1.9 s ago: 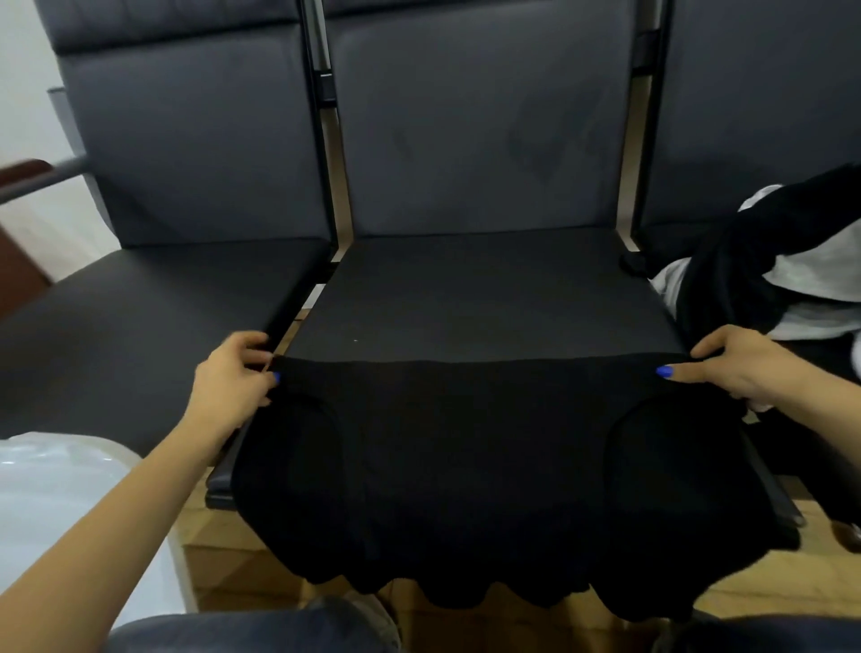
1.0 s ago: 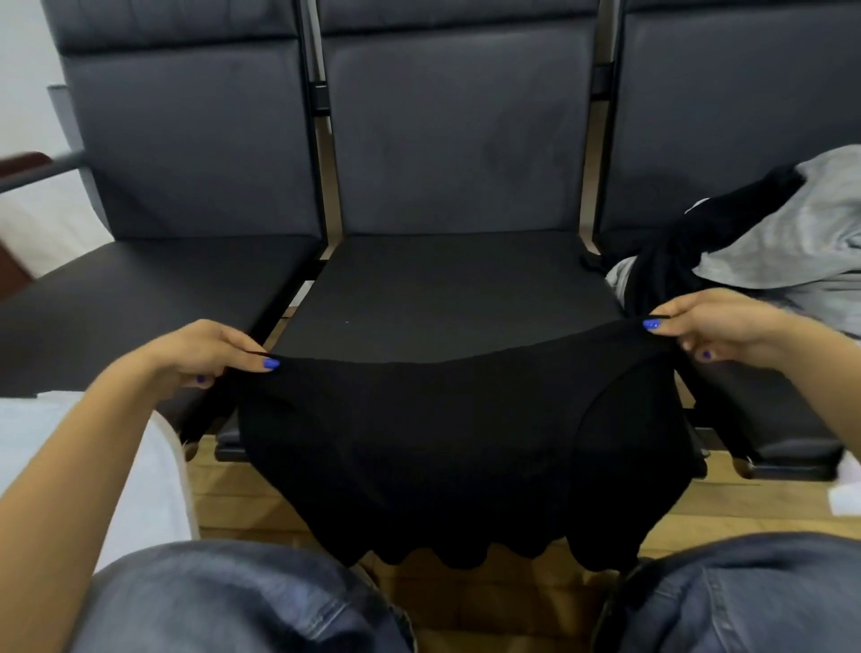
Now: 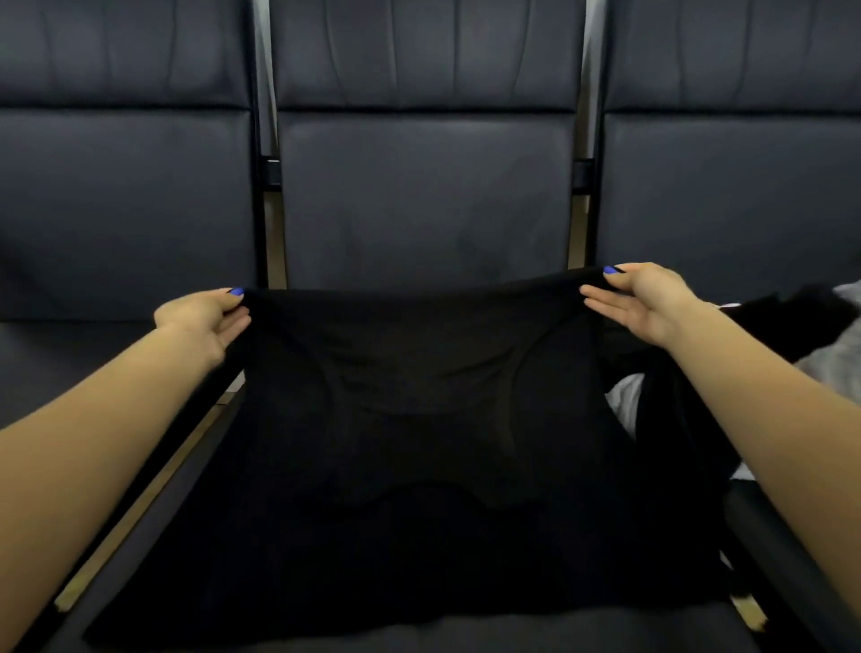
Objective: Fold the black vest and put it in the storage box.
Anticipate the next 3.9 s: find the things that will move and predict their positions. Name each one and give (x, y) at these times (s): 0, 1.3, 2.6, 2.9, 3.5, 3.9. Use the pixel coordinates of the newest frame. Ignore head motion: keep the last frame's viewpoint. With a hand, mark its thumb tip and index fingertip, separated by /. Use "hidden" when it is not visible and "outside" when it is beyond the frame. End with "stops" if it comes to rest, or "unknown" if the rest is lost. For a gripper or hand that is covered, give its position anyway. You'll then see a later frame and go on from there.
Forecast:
black vest: (424, 458) (431, 479) (406, 513) (397, 508) (406, 511) (413, 504)
left hand: (239, 299)/(236, 291) (169, 550)/(190, 522) (91, 529)/(116, 501) (102, 536)/(124, 527) (62, 519)/(103, 507) (122, 530)/(136, 502)
right hand: (609, 287)/(610, 270) (695, 490)/(705, 483) (722, 500)/(718, 472) (677, 525)/(686, 519) (690, 493)/(701, 490) (643, 518)/(687, 540)

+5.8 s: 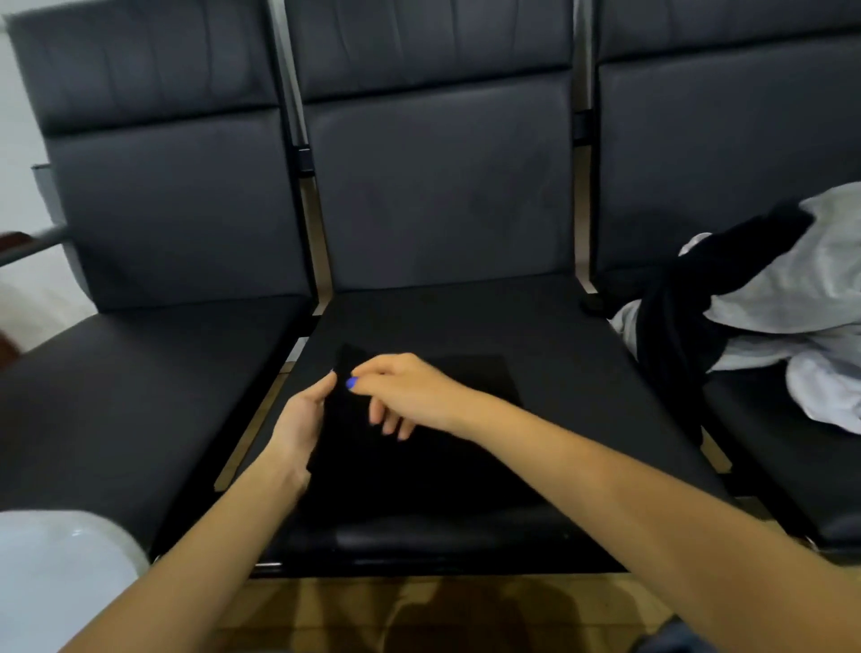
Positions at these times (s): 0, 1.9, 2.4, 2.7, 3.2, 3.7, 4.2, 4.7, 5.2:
black vest: (420, 451) (429, 418) outside outside outside outside outside outside outside
left hand: (341, 364)/(373, 390) (362, 370)/(376, 360) unknown
right hand: (345, 379)/(343, 382) (520, 387)/(520, 394) (193, 425)/(151, 499) unknown

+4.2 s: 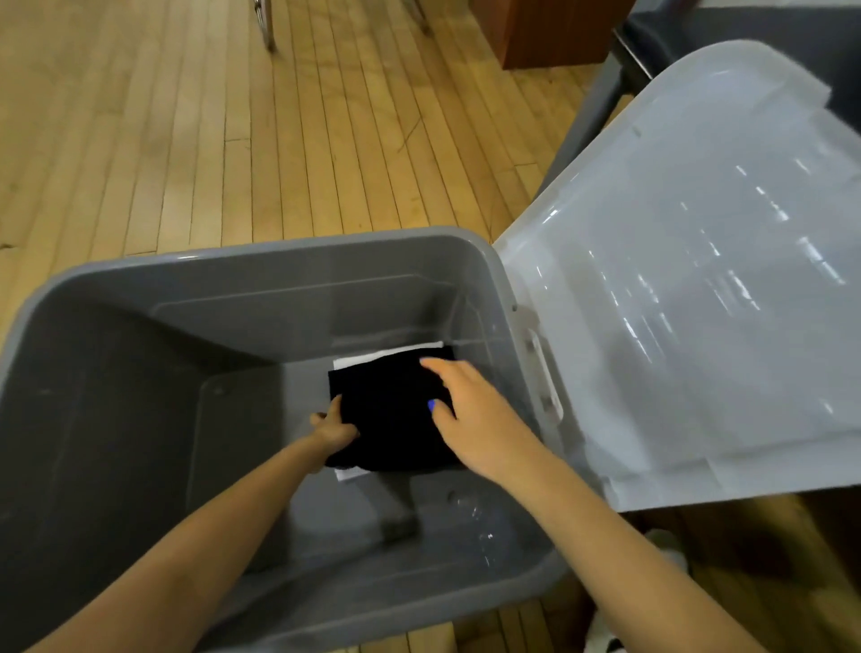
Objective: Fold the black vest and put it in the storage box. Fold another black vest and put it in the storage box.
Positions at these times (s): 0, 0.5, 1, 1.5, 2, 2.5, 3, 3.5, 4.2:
black vest: (390, 412) (401, 422) (396, 420) (399, 406) (387, 396) (389, 398) (391, 399) (442, 440) hidden
left hand: (352, 434)/(342, 398) (391, 373)/(389, 354) (405, 381)/(405, 371) (403, 376)/(372, 348) (322, 371)/(305, 375) (342, 427)/(331, 443) (336, 438)/(335, 450) (463, 390)/(436, 334) unknown
right hand: (431, 401)/(418, 356) (488, 406)/(500, 337) (490, 400)/(505, 332) (492, 401)/(510, 333) (494, 403)/(509, 339) (496, 401)/(511, 337) (497, 402)/(511, 339) (496, 412)/(508, 341) unknown

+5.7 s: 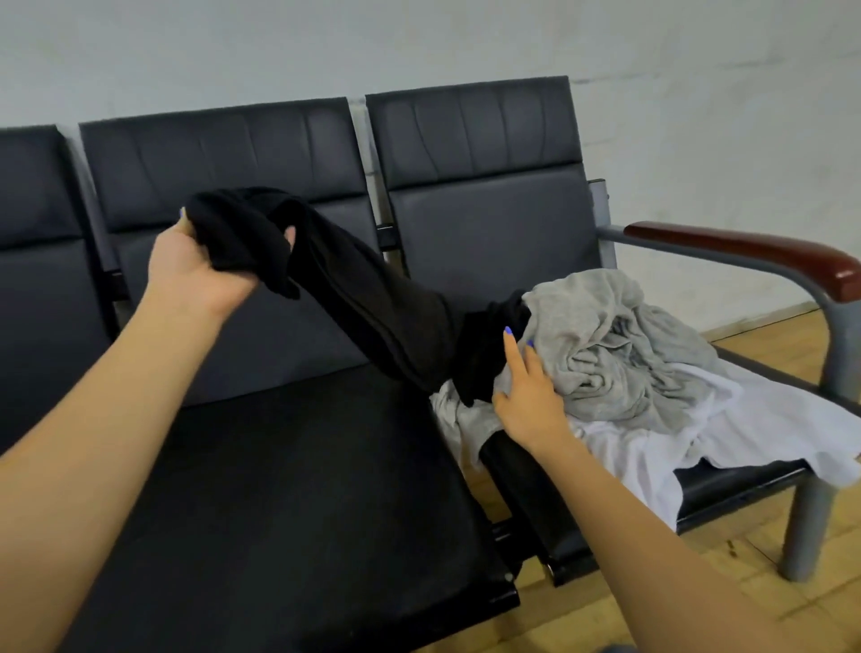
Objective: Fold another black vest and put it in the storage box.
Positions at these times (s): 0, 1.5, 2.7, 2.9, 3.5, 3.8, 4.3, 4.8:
black vest with white neck label: (370, 303) (294, 505) (336, 588) (328, 583) (340, 571) (330, 581) (264, 464) (121, 396)
left hand: (206, 215)/(242, 196) (162, 518)/(172, 523) (298, 482)/(264, 465) (310, 474)/(273, 455) (261, 474)/(262, 465) (250, 504)/(242, 514) outside unknown
right hand: (500, 391)/(510, 326) (366, 423)/(336, 421) (348, 477)/(348, 479) (329, 482)/(345, 488) (366, 451)/(375, 448) (374, 445)/(369, 443) (332, 216)/(345, 222) outside

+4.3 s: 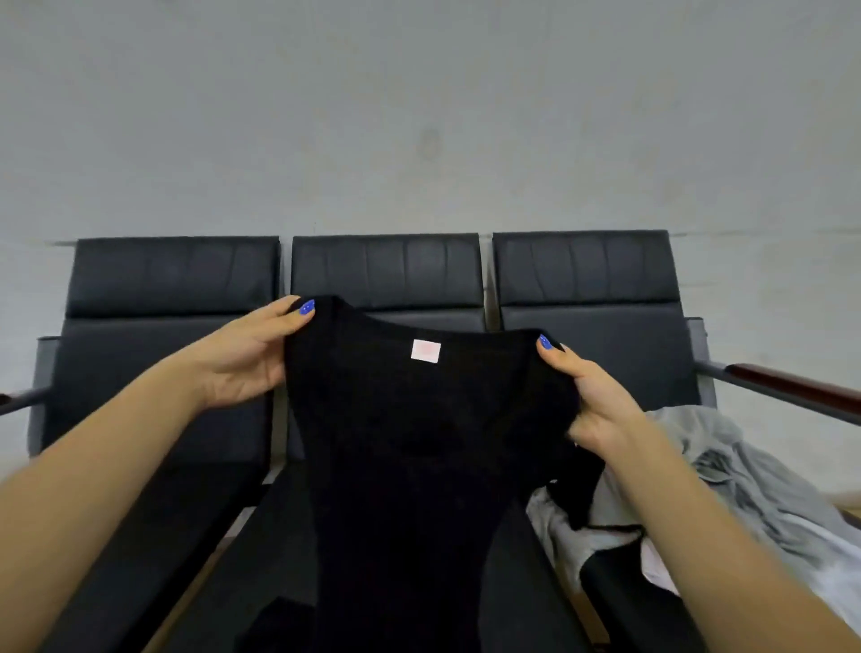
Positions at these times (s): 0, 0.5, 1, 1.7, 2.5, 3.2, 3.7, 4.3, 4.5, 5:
black vest with white neck label: (410, 518) (407, 439) (418, 440) (408, 573) (405, 629) (401, 644) (401, 644) (391, 649) (396, 652) outside
left hand: (322, 312)/(335, 311) (243, 20)/(279, 39) (255, 42)/(295, 50) (292, 369)/(291, 372) (334, 480)/(335, 475) (345, 455)/(345, 432) (290, 605)/(269, 582) (234, 602)/(234, 615) (219, 649)/(246, 612) (252, 611)/(268, 576)
right hand: (528, 346)/(515, 344) (609, 112)/(582, 121) (597, 91)/(577, 106) (469, 363)/(480, 365) (439, 459)/(437, 457) (441, 443)/(440, 428) (467, 558)/(454, 543) (518, 577)/(532, 588) (531, 568)/(528, 585) (549, 574)/(548, 559)

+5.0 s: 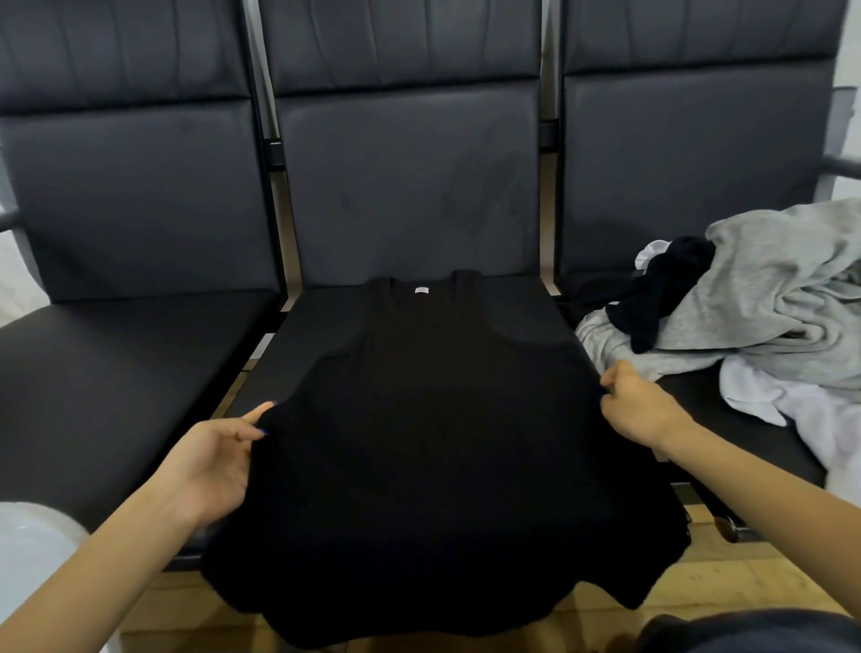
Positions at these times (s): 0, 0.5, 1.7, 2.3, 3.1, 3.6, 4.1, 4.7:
left hand: (276, 435)/(292, 400) (262, 405)/(273, 375) (188, 457)/(179, 464) (267, 412)/(236, 420) (227, 368)/(205, 344) (283, 418)/(264, 390) (232, 418)/(220, 420) (220, 404)/(205, 399)
right hand: (607, 399)/(605, 384) (518, 412)/(515, 379) (510, 418)/(506, 381) (518, 413)/(515, 377) (519, 411)/(515, 374) (548, 398)/(552, 364) (577, 390)/(594, 369) (534, 406)/(529, 374)

